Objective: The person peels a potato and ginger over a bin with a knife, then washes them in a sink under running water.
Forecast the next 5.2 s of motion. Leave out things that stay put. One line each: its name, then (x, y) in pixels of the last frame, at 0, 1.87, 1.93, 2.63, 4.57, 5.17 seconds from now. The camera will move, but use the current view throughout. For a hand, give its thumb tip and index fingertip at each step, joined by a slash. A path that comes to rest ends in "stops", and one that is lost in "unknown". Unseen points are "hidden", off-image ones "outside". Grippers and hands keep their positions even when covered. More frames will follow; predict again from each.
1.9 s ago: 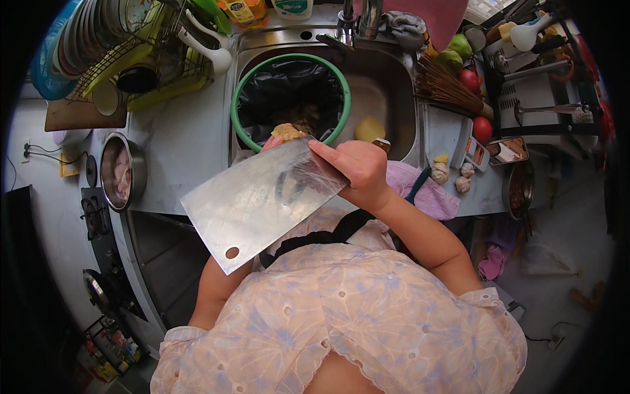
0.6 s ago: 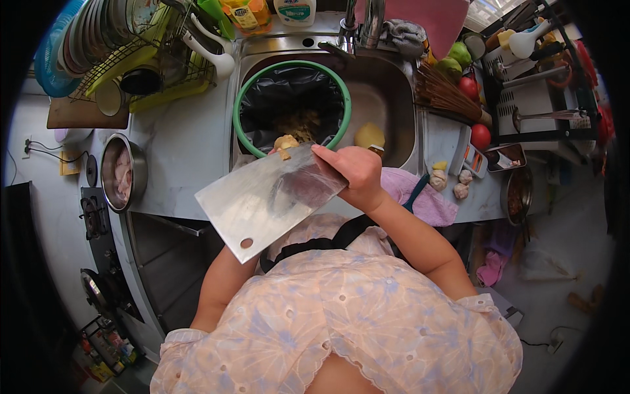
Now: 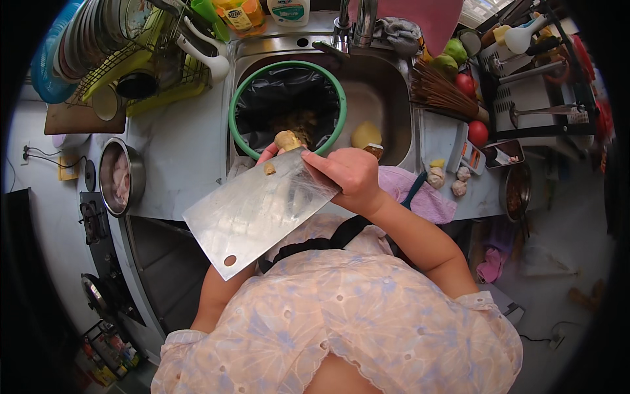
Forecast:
steel cleaver with wooden handle: (264, 209) (302, 123) (298, 122) (262, 215) (275, 188) (264, 210)
left hand: (266, 152)/(286, 143) (274, 154)/(283, 130) (274, 154)/(281, 130) (267, 149)/(286, 138) (273, 148)/(283, 131) (274, 148)/(289, 138)
right hand: (316, 169)/(309, 156) (351, 138)/(348, 130) (348, 139)/(346, 130) (316, 176)/(310, 160) (329, 163)/(324, 151) (321, 175)/(314, 158)

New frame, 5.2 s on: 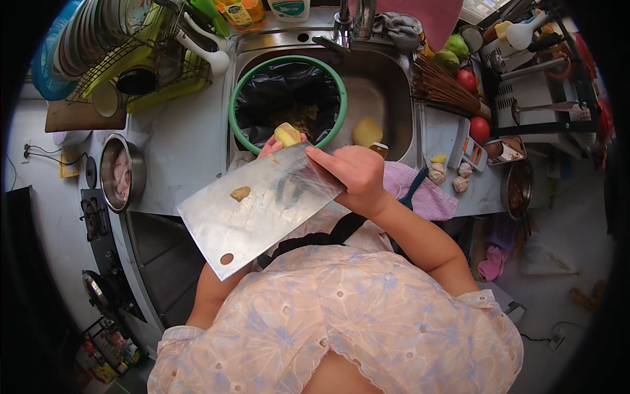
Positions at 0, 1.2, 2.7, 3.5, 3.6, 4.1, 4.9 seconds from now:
steel cleaver with wooden handle: (263, 205) (289, 146) (303, 115) (271, 182) (270, 184) (286, 157) (292, 125)
left hand: (274, 142)/(289, 133) (253, 146)/(278, 132) (275, 152)/(270, 124) (251, 146)/(286, 132) (255, 147)/(287, 134) (259, 139)/(283, 122) (279, 141)/(280, 119)
right hand: (321, 170)/(313, 152) (340, 138)/(334, 126) (356, 133)/(349, 125) (321, 154)/(317, 141) (325, 155)/(318, 141) (336, 144)/(333, 134) (344, 135)/(340, 126)

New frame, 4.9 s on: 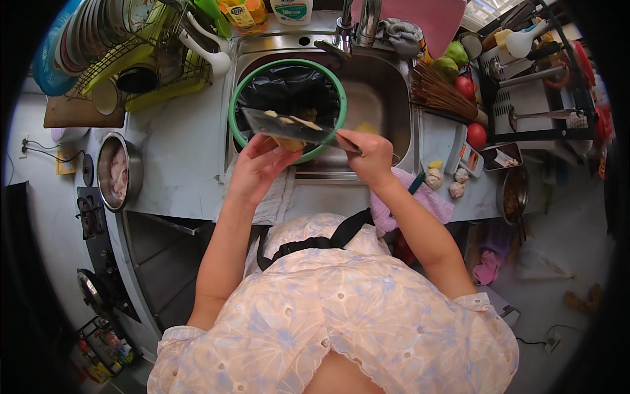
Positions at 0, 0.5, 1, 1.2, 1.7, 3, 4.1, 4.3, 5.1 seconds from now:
steel cleaver with wooden handle: (291, 128) (267, 193) (280, 171) (297, 121) (270, 191) (297, 130) (270, 187) (277, 176) (281, 165)
large piece of ginger: (289, 144) (287, 133) (284, 135) (291, 147) (282, 133) (292, 151) (291, 131) stops
left hand: (279, 145)/(280, 122) (283, 141)/(282, 128) (243, 146)/(270, 134) (281, 154)/(288, 130) (277, 142)/(279, 124) (281, 151)/(286, 132) (267, 140)/(286, 125) (259, 149)/(284, 128) (245, 146)/(278, 130)
right hand: (343, 139)/(339, 130) (318, 162)/(314, 148) (331, 150)/(324, 136) (346, 131)/(342, 124) (322, 158)/(317, 146) (346, 135)/(344, 126) (325, 160)/(320, 146) (336, 159)/(326, 141) (334, 147)/(328, 137)

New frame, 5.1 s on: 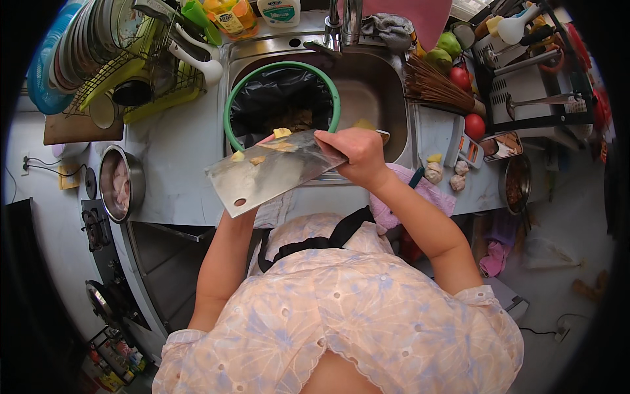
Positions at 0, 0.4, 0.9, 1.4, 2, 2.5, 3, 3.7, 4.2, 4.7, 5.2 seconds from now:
steel cleaver with wooden handle: (278, 168) (310, 124) (300, 165) (285, 157) (309, 188) (481, 235) (512, 302) (429, 213) (414, 232) (422, 247) (427, 230)
large piece of ginger: (282, 133) (282, 154) (278, 130) (277, 103) (235, 108) (340, 191) (343, 206) (334, 214) (343, 203) (422, 135) (421, 127)
small piece of peeled ginger: (434, 158) (434, 158) (434, 158) (434, 158) (434, 158) (434, 158) (434, 158) (434, 158) (434, 158) (428, 151) (433, 140)
left hand: (241, 151)/(273, 134) (280, 167)/(284, 136) (267, 131)/(295, 113) (276, 107)/(283, 95) (227, 102)/(238, 94) (340, 186)/(345, 177) (344, 201)/(344, 190) (332, 207)/(335, 198) (358, 193)/(354, 185) (423, 151)/(420, 141) (428, 137)/(426, 132)
right hand: (329, 147)/(322, 137) (363, 130)/(357, 124) (345, 139)/(337, 127) (331, 144)/(327, 136) (352, 211)/(353, 210) (465, 253)/(458, 254) (495, 282)/(487, 265) (436, 247)/(443, 242) (433, 256)/(442, 253) (436, 271)/(444, 268) (437, 260)/(449, 255)

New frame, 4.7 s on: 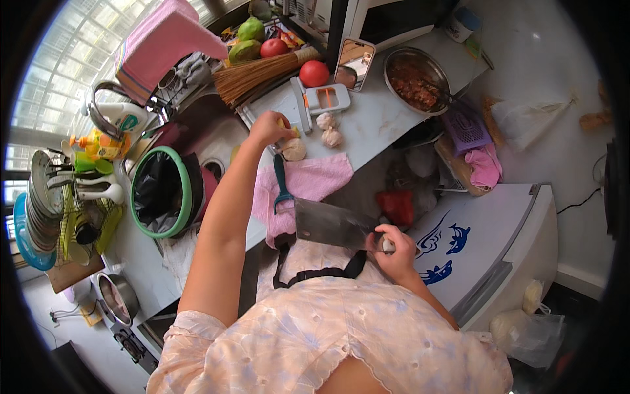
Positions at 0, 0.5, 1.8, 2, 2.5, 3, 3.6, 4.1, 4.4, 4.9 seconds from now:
steel cleaver with wooden handle: (337, 226) (330, 206) (286, 182) (283, 181) (274, 173) stops
large piece of ginger: (282, 123) (264, 120) (198, 249) (187, 247) (169, 231) (135, 263) (103, 281) (377, 221) (278, 214) (186, 208)
small piece of peeled ginger: (293, 132) (278, 122) hidden hidden hidden hidden hidden hidden (296, 201) (203, 189)
green-rimmed bin with black liner: (166, 192) (166, 192) (166, 192) (166, 192) (167, 180) (144, 196) (185, 177) (457, 245) (415, 236) (369, 205)
left hand: (291, 135)/(286, 128) (277, 123)/(276, 119) (186, 231)/(192, 232) (168, 231)/(180, 231) (160, 212)/(162, 218) (125, 244)/(126, 249) (103, 270)/(108, 266) (407, 246)/(404, 225) (288, 190)/(301, 191) (178, 188)/(192, 181)
right hand: (373, 239)/(380, 231) (367, 228)/(375, 215) (318, 212)/(311, 191) (314, 212)/(309, 191) (308, 214)/(295, 195) (305, 214)/(302, 190) (348, 249)/(338, 182) (457, 283)/(471, 269) (409, 268)/(413, 266) (362, 216)/(360, 217)

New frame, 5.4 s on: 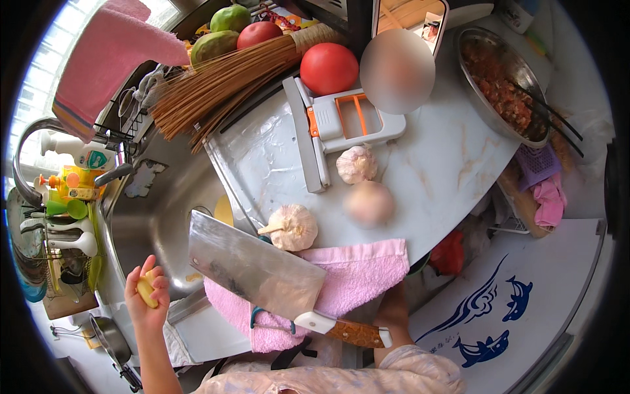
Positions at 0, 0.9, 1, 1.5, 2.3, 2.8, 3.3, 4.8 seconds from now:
large piece of ginger: (147, 291) (144, 278) (140, 272) (146, 243) (157, 204) hidden hidden (158, 207)
faucet lever handle: (114, 174) (114, 174) (114, 174) (121, 166) (130, 157) (130, 157) hidden hidden
left hand: (135, 267)/(149, 256) (138, 249)/(142, 243) (135, 244)/(138, 236) (128, 175)/(127, 165) (151, 179)/(153, 187) (149, 181)/(153, 179) (150, 194)/(151, 194) (146, 182)/(154, 189)
right hand: (399, 264)/(392, 264) (423, 296)/(424, 290) (424, 299)/(426, 293) (378, 359)/(386, 345) (318, 344)/(319, 334) (211, 317)/(207, 302) (130, 220)/(130, 224) (334, 324)/(330, 311)

